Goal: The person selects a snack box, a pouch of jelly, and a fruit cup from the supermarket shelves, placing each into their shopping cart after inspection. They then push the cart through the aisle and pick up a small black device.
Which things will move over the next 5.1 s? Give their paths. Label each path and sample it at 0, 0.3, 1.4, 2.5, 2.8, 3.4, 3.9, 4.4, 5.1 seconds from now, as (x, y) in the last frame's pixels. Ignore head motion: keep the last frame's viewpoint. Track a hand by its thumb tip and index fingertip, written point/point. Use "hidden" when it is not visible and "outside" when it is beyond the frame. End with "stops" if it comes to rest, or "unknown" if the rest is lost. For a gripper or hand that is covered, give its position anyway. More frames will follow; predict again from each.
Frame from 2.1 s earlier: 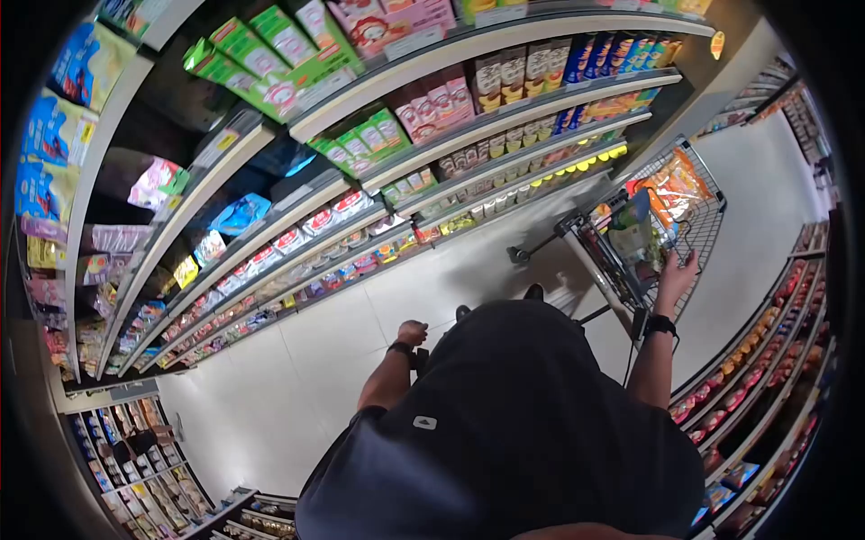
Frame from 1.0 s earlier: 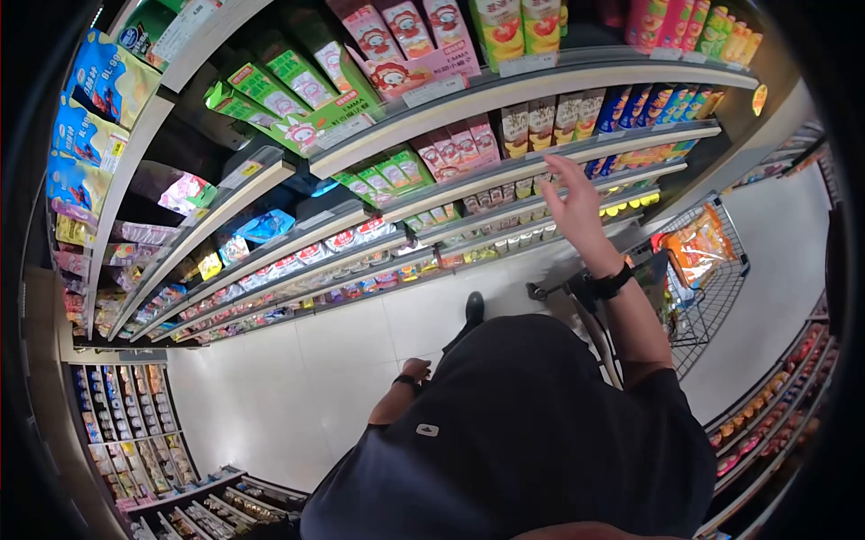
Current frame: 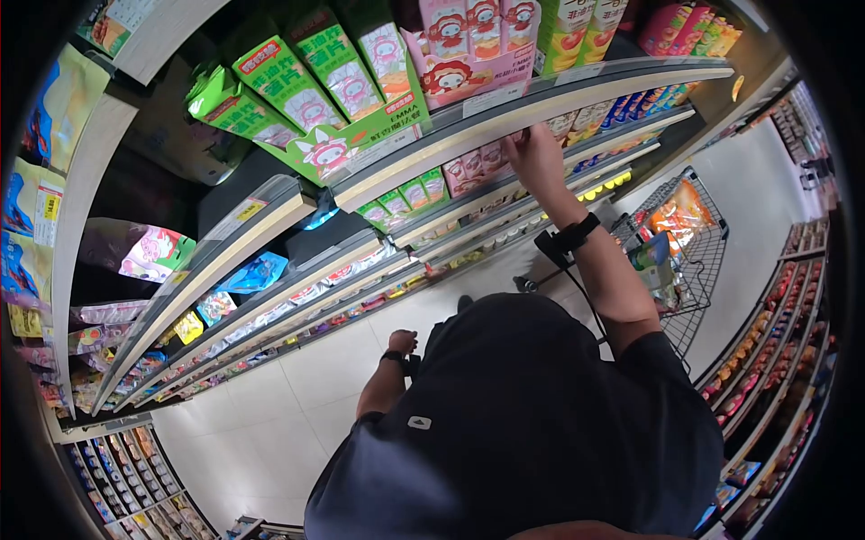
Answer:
metal shopping cart: (662, 250) (662, 250) (662, 250) (662, 250) (662, 250) (662, 250) (662, 250) (681, 265) (676, 261)
slim pink snack box: (511, 144) (516, 141) (558, 175) (648, 273) (679, 297) (656, 308) (675, 301) stops
left hand: (417, 331)/(417, 337) (434, 330)/(433, 333) (522, 212)/(508, 169) (562, 273)/(561, 260) (526, 271)/(523, 266) (466, 317)/(457, 315) (458, 314)/(449, 313) (451, 314)/(443, 314) (451, 321)/(444, 322)
right hand: (506, 138)/(516, 123) (512, 145)/(524, 132) (567, 191)/(590, 161) (659, 269)/(654, 265) (689, 311)/(682, 311) (661, 324)/(661, 326) (650, 296)/(655, 289) (591, 291)/(606, 260) (587, 272)/(601, 243)

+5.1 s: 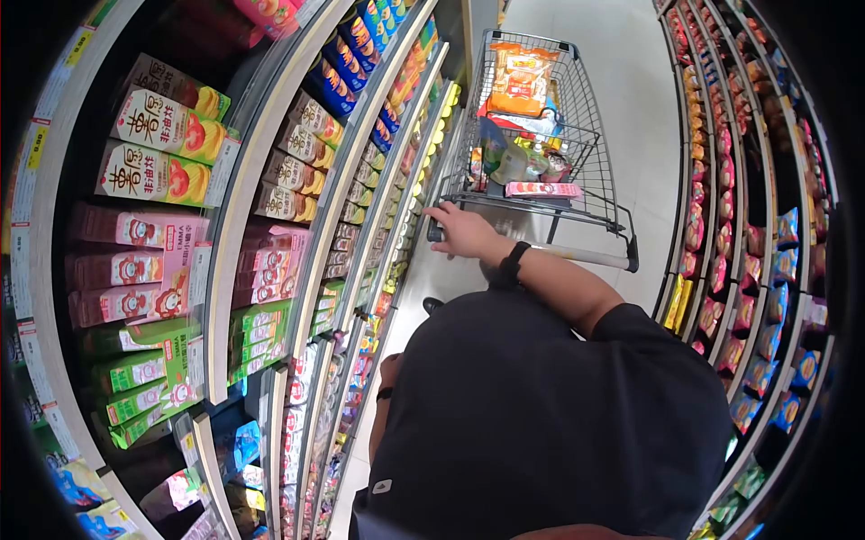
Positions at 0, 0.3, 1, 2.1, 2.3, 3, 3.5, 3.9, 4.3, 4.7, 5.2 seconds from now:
left hand: (403, 353)/(402, 355) (409, 355)/(408, 358) (424, 349)/(427, 350) (441, 352)/(450, 358) (454, 353)/(459, 361) (436, 352)/(443, 360) (436, 339)/(443, 351) (446, 350)/(443, 356) (432, 356)/(432, 357) (435, 367)/(434, 369) (444, 365)/(442, 370)
right hand: (436, 249)/(428, 211) (438, 247)/(429, 211) (447, 246)/(434, 206) (507, 145)/(504, 124) (520, 142)/(519, 116) (517, 147)/(518, 136) (526, 155)/(525, 150) (525, 160)/(530, 148) (522, 160)/(520, 159) stops

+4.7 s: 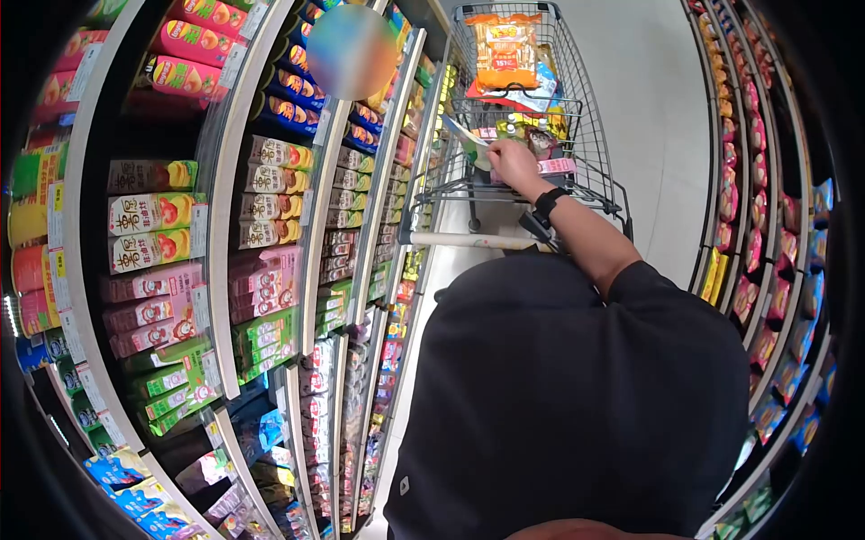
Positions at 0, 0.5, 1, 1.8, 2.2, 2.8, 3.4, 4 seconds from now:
pale yellow cartoon snack pouch: (472, 140) (471, 141) (477, 152) (471, 141) (451, 137) (361, 213) (383, 236) (382, 238)
left hand: (440, 357)/(441, 358) (447, 356)/(447, 360) (451, 351)/(452, 356) (450, 348)/(459, 355) (443, 350)/(453, 356) (364, 270)/(335, 251) (403, 286)/(391, 254) (405, 286)/(382, 252)
right hand: (489, 153)/(491, 154) (489, 153)/(491, 155) (490, 152)/(496, 153) (489, 140)/(487, 135) (472, 125)/(468, 121) (397, 177)/(401, 186) (392, 192)/(383, 201) (393, 197)/(382, 202)

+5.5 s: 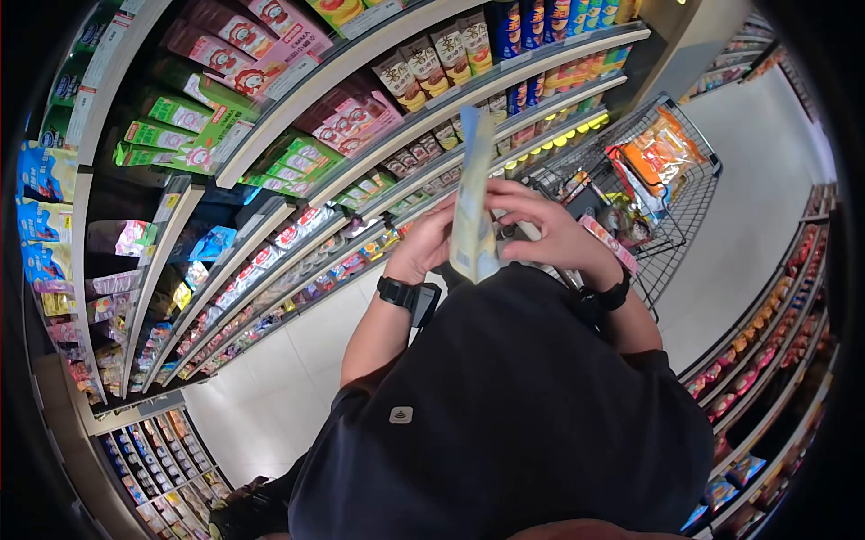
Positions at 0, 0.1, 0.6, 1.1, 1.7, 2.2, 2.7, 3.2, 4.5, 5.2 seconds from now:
pale yellow cartoon snack pouch: (473, 196) (459, 209) (415, 205) (455, 229) (481, 200) (481, 201) (482, 205) (483, 203) (614, 165) (603, 177)
left hand: (462, 203)/(482, 193) (464, 203)/(484, 198) (427, 203)/(483, 208) (475, 225)/(513, 235) (435, 220)/(467, 215) (457, 231)/(468, 219) (457, 238)/(468, 225) (458, 234)/(467, 226) (446, 253)/(442, 251) (432, 299)/(427, 301)
right hand: (507, 255)/(485, 200) (495, 260)/(468, 213) (491, 226)/(475, 197) (491, 210)/(477, 193) (518, 182)/(510, 176) (517, 187)/(506, 179) (508, 201)/(498, 198) (518, 205)/(504, 200) (630, 175)/(622, 176) (615, 189)/(613, 194)

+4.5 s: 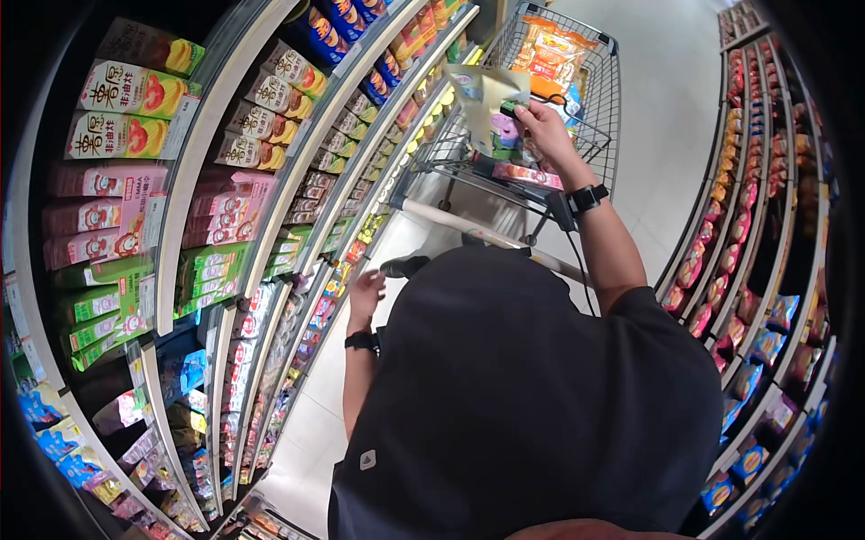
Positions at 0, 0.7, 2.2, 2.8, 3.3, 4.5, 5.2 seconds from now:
metal shopping cart: (534, 121) (534, 121) (534, 121) (534, 121) (537, 123) (542, 110) (584, 92)
left hand: (382, 274)/(380, 271) (396, 317)/(394, 319) (391, 315)/(390, 318) (385, 302)/(386, 302) (391, 189)/(388, 178) (440, 171)/(433, 154) (476, 134)/(469, 122)
right hand: (513, 109)/(505, 114) (510, 127)/(511, 131) (513, 136)/(522, 130) (514, 171)/(517, 167) (572, 223)/(576, 219) (586, 228)/(588, 229) (618, 198)/(618, 200)

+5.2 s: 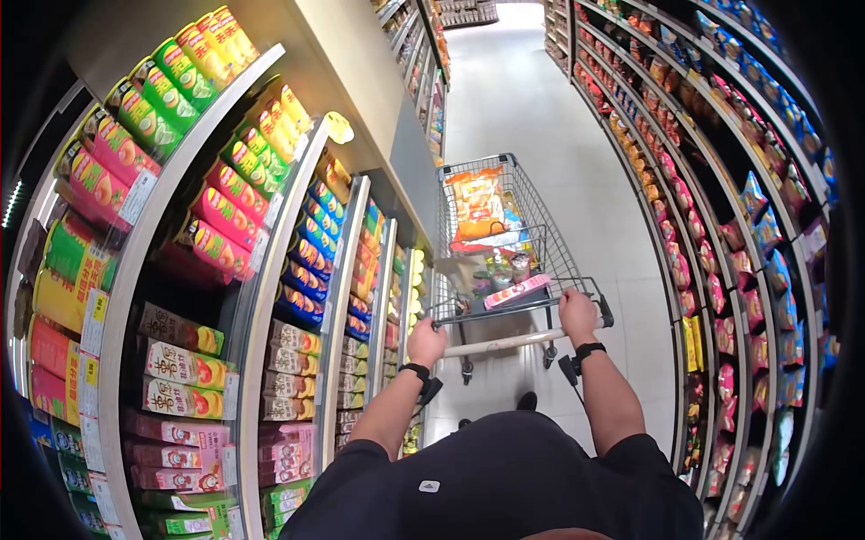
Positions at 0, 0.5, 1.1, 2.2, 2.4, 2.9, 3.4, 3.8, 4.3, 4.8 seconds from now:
metal shopping cart: (493, 243) (511, 218) (517, 170) (508, 111) (503, 103) (497, 85) (489, 69) (487, 58) (479, 52) (479, 46)
left hand: (442, 329)/(433, 322) (450, 295)/(442, 291) (467, 238)/(460, 235) (479, 153)/(471, 154) (477, 139)/(470, 141) (471, 115)/(466, 118) (468, 91)/(464, 94) (467, 75)/(463, 78) (461, 69)/(457, 71) (457, 63)/(454, 65)
right hand: (564, 296)/(566, 297) (569, 268)/(570, 270) (573, 214)/(574, 217) (560, 136)/(562, 139) (554, 124)/(556, 128) (540, 102)/(542, 106) (531, 85)/(533, 89) (528, 73)/(531, 76) (515, 65)/(518, 67) (507, 56)/(508, 59)

